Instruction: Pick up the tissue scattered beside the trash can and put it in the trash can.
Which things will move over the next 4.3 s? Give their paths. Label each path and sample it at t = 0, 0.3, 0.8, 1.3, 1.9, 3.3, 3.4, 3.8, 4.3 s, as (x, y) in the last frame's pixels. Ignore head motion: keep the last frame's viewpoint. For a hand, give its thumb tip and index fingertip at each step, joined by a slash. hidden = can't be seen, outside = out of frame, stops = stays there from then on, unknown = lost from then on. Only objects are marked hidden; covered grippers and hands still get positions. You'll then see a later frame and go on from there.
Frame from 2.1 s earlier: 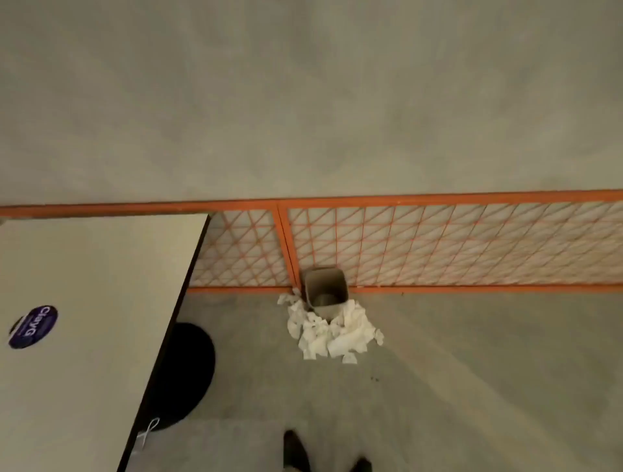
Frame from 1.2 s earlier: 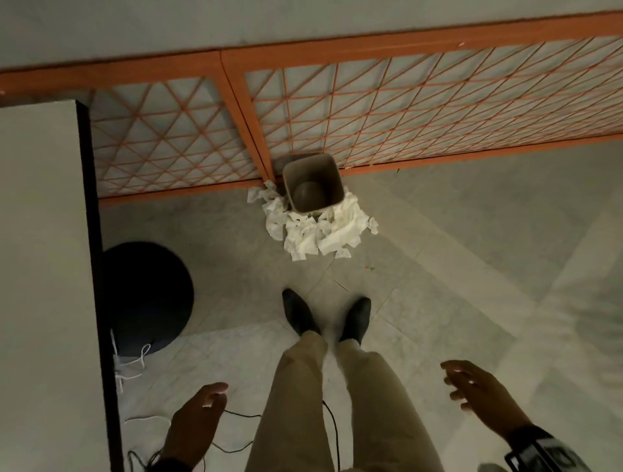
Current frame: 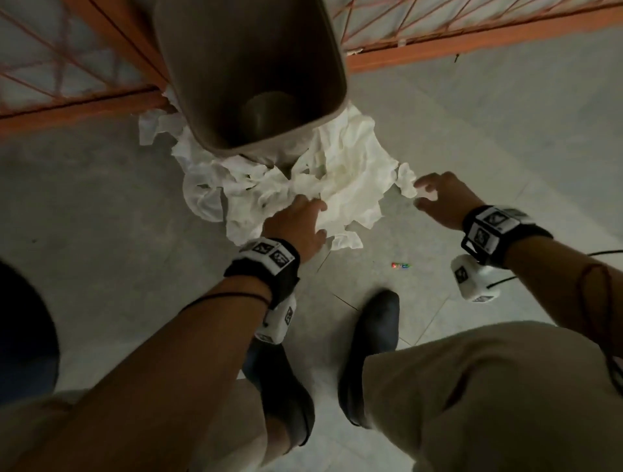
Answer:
white tissue piece: (307, 187) (307, 187) (329, 198) (245, 52) hidden hidden hidden hidden hidden
white tissue piece: hidden hidden hidden hidden hidden (317, 213) (320, 201) (286, 102) (255, 65)
white tissue piece: hidden hidden hidden (372, 222) (372, 222) (367, 218) (371, 217) (412, 90) hidden
left hand: (325, 232)/(325, 207) (328, 222)/(338, 196) (341, 196)/(329, 199) (223, 16)/outside (302, 108)/(312, 90) (313, 215)/(309, 217) (323, 203)/(315, 207) (250, 59)/(269, 57) (227, 73)/(218, 13)
right hand: (415, 202)/(415, 188) (402, 199)/(402, 172) (459, 154)/(449, 157) outside/(369, 6) outside (388, 204)/(384, 209) (392, 186)/(389, 197) (394, 86)/(390, 59) outside

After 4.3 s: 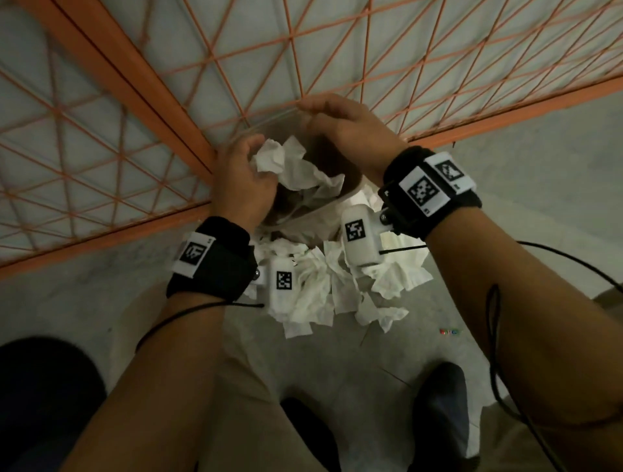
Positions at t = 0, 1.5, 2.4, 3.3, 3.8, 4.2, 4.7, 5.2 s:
white tissue piece: (342, 282) (371, 267) (297, 161) hidden hidden hidden hidden hidden
small crumpled white tissue: (381, 314) (389, 270) (322, 124) hidden hidden hidden hidden hidden
white tissue piece: hidden hidden hidden hidden (368, 255) (359, 191) (272, 159) hidden
white tissue sheet: hidden hidden hidden (413, 255) (411, 261) (414, 218) (293, 131) (302, 199)
left hand: (273, 173)/(267, 140) (363, 269)/(365, 266) (289, 176)/(287, 149) (372, 261)/(380, 239) (368, 251)/(368, 248) (354, 189)/(358, 175) (267, 165)/(264, 139) (371, 239)/(378, 223)
right hand: (309, 120)/(301, 109) (391, 282)/(381, 279) (312, 133)/(310, 107) (408, 279)/(423, 265) (418, 272)/(421, 277) (433, 220)/(437, 220) (319, 141)/(316, 129) (425, 193)/(417, 187)

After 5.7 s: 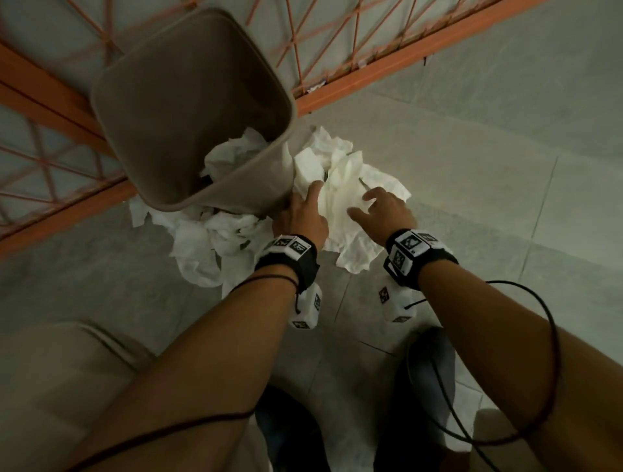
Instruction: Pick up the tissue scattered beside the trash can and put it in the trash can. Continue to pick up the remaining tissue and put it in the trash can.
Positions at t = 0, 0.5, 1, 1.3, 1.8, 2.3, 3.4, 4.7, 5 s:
folded white tissue: (308, 167) (304, 188) (284, 172) (182, 94) (46, 9) hidden hidden hidden hidden
white tissue sheet: (343, 190) (346, 187) (360, 173) (348, 99) (104, 12) hidden hidden hidden hidden
white tissue piece: hidden hidden hidden hidden hidden (278, 252) (303, 210) (82, 94) (102, 89)
white tissue sheet: hidden hidden hidden hidden hidden (316, 215) (333, 212) (213, 80) (215, 127)
left hand: (319, 218)/(320, 184) (315, 218)/(310, 212) (304, 205)/(303, 205) (236, 146)/(209, 96) (121, 63)/(105, 34) (239, 152)/(234, 126) (310, 214)/(299, 233) (108, 98)/(85, 66) (122, 141)/(92, 87)
right hand: (347, 209)/(362, 200) (359, 199)/(356, 210) (379, 176)/(367, 184) (392, 83)/(384, 120) (187, 18)/(211, 54) (330, 44)/(319, 51) (338, 219)/(340, 204) (221, 45)/(214, 37) (198, 82)/(181, 63)

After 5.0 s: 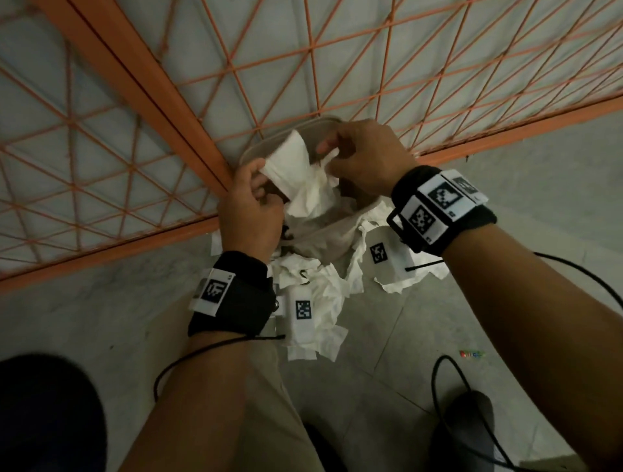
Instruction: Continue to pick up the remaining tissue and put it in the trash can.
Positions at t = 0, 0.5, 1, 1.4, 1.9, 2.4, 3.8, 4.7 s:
white tissue sheet: (315, 190) (308, 206) (308, 206) (308, 206) (308, 206) (308, 206) hidden hidden
crumpled white tissue: (386, 214) (386, 214) (386, 214) (393, 208) (391, 243) (402, 245) hidden hidden
long white tissue sheet: (414, 272) (414, 272) (414, 272) (414, 272) (419, 276) (434, 247) hidden hidden
crumpled white tissue: hidden hidden hidden hidden hidden (332, 283) (294, 277) (262, 256)
white tissue piece: hidden hidden hidden hidden hidden hidden (327, 289) (343, 259)
left hand: (273, 194)/(263, 160) (385, 241)/(393, 232) (367, 278)/(364, 269) (394, 232)/(397, 217) (383, 253)/(390, 249) (411, 262)/(412, 249) (284, 263)/(276, 250) (244, 256)/(243, 238)
right hand: (330, 165)/(321, 153) (410, 243)/(413, 227) (426, 280)/(423, 278) (425, 281)/(430, 258) (442, 285)/(436, 275) (450, 234)/(439, 245) (383, 250)/(377, 242) (353, 239)/(344, 248)

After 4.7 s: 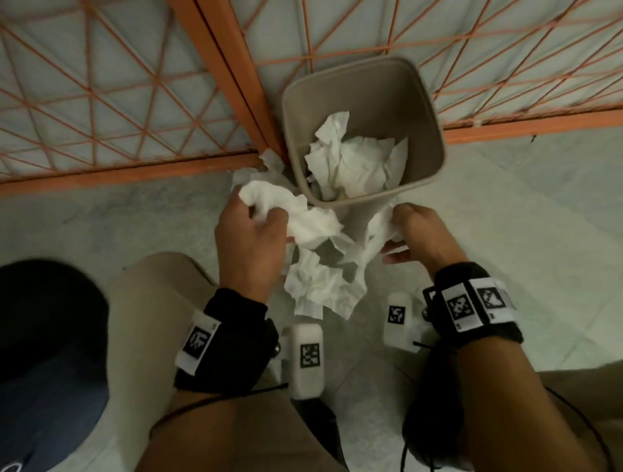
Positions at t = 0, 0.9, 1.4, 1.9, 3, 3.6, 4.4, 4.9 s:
crumpled white tissue: (290, 211) (357, 143) hidden hidden hidden hidden hidden hidden
white tissue piece: (377, 232) (387, 139) (394, 131) (394, 131) hidden hidden hidden hidden
crumpled white tissue: (307, 282) (307, 282) (307, 282) (302, 285) (351, 86) (314, 130) stops
white tissue strip: hidden (349, 252) (349, 252) (330, 255) (375, 139) (376, 125) stops
small crumpled white tissue: hidden hidden (309, 227) (309, 227) (309, 227) (309, 227) (313, 224) (326, 265)
white tissue sheet: (343, 295) (343, 295) (343, 295) (343, 295) (343, 295) (343, 295) (331, 304) (353, 271)
left hand: (276, 211)/(276, 190) (367, 142)/(360, 105) (303, 238)/(291, 223) (297, 263)/(302, 270) (362, 97)/(370, 86) (295, 227)/(292, 210) (310, 238)/(312, 224) (325, 242)/(314, 250)
right hand: (394, 212)/(379, 219) (380, 116)/(395, 81) (419, 193)/(414, 196) (359, 258)/(352, 254) (389, 91)/(387, 102) (448, 203)/(439, 194) (340, 293)/(331, 285) (370, 269)/(359, 261)

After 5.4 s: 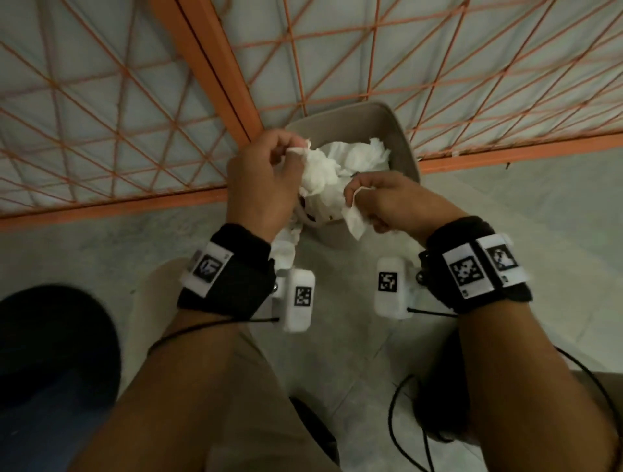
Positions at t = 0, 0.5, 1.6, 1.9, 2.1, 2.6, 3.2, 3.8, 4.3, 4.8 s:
white tissue sheet: (354, 216) (353, 157) (358, 149) stops
white tissue piece: hidden hidden (271, 238) (223, 221) (217, 220) (242, 188) (331, 152) hidden hidden hidden
white tissue piece: hidden hidden (272, 274) (272, 274) (276, 272) (274, 281) (371, 157) (364, 177) (360, 188) (360, 188)
white tissue strip: hidden hidden hidden (272, 234) (272, 234) (272, 234) (272, 234) (272, 234) (283, 232) (263, 244)
small crumpled white tissue: hidden hidden hidden hidden hidden (290, 237) (290, 237) (290, 237) (290, 237) (295, 255)
left hand: (295, 148)/(303, 148) (256, 170)/(262, 156) (265, 240)/(265, 245) (214, 226)/(210, 230) (205, 225)/(209, 213) (231, 187)/(232, 185) (335, 150)/(339, 140) (245, 171)/(251, 164) (283, 251)/(283, 229) (254, 262)/(249, 263)
right hand: (356, 199)/(348, 208) (337, 138)/(331, 119) (293, 266)/(294, 251) (281, 275)/(275, 257) (290, 275)/(288, 273) (285, 287)/(289, 284) (398, 143)/(389, 158) (297, 167)/(295, 173) (288, 270)/(286, 250) (300, 257)/(295, 248)

